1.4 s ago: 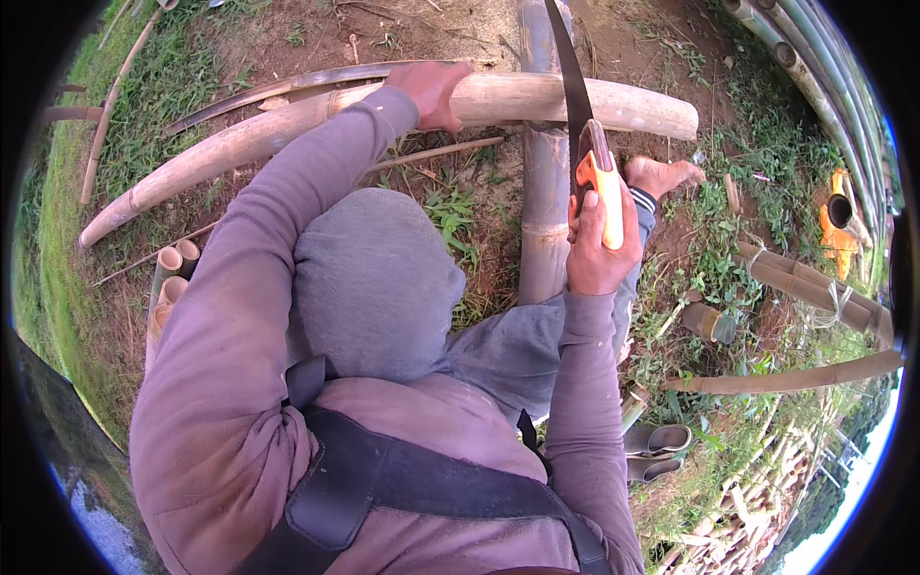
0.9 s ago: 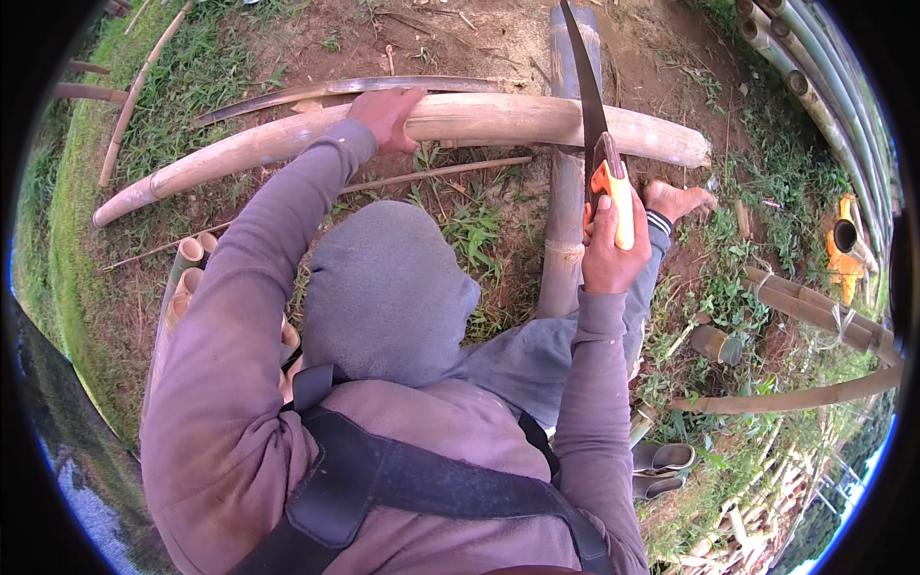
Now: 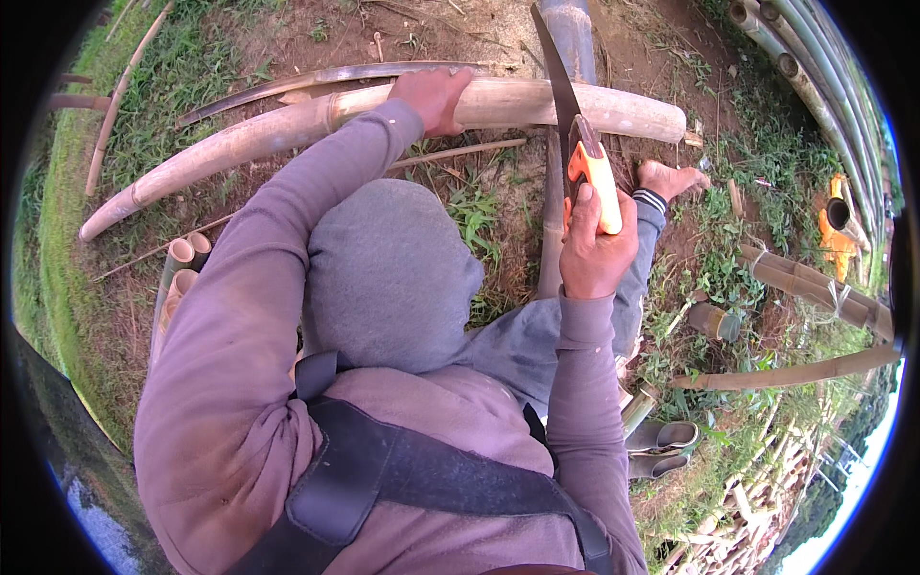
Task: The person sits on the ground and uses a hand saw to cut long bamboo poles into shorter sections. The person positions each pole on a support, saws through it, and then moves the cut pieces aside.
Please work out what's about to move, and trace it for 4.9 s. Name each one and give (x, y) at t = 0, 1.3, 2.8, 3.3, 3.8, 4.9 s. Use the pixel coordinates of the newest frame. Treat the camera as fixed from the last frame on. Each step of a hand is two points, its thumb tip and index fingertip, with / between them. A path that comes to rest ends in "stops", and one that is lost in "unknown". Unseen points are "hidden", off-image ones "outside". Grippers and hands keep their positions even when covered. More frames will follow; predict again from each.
hand saw with orange handle: (576, 129) (583, 247) (573, 179) (570, 144) (568, 106) (574, 256)
long thick pale bamboo pole: (325, 115) (324, 116) (319, 115) (316, 116) (303, 114) (316, 116)
right hand: (583, 193)/(590, 197) (591, 327)/(590, 325) (579, 251)/(579, 258) (577, 218)/(578, 224) (574, 167)/(587, 162) (568, 328)/(575, 330)

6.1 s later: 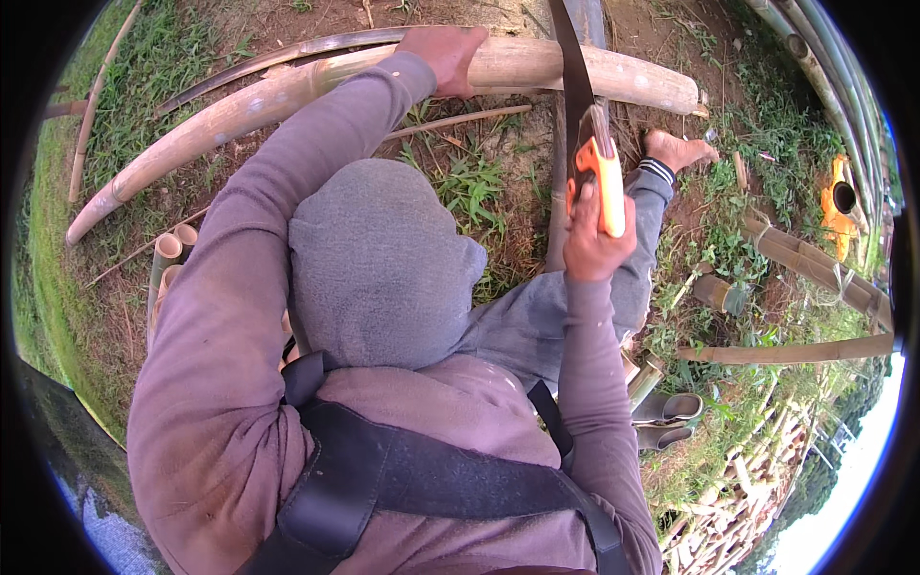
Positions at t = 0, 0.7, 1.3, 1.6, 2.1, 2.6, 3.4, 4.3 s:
hand saw with orange handle: (585, 112) (583, 106) (580, 180) (585, 110) (588, 158) (582, 124) (584, 123) (578, 199)
long thick pale bamboo pole: (308, 83) (294, 80) (293, 80) (288, 78) (304, 78) stops
right hand: (584, 206)/(593, 214) (580, 187)/(589, 193) (573, 256)/(581, 258) (577, 194)/(588, 199) (602, 244)/(615, 216) (590, 207)/(607, 183) (598, 214)/(611, 190) (587, 265)/(600, 236)

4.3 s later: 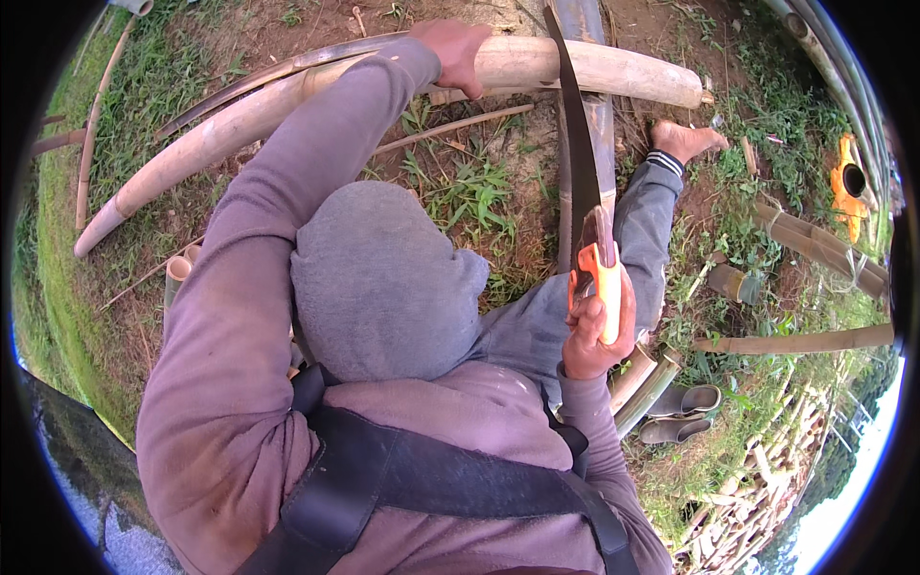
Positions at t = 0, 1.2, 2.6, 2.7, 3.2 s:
hand saw with orange handle: (588, 201) (590, 160) (593, 97) (591, 69) (580, 72)
left hand: (468, 88)/(478, 40) (487, 84)/(495, 37) (492, 92)/(490, 47) (494, 93)/(492, 49) (484, 92)/(484, 48)
right hand: (599, 270)/(612, 238) (592, 249)/(620, 220) (607, 195)/(621, 170) (607, 158)/(620, 137) (602, 136)/(618, 116)

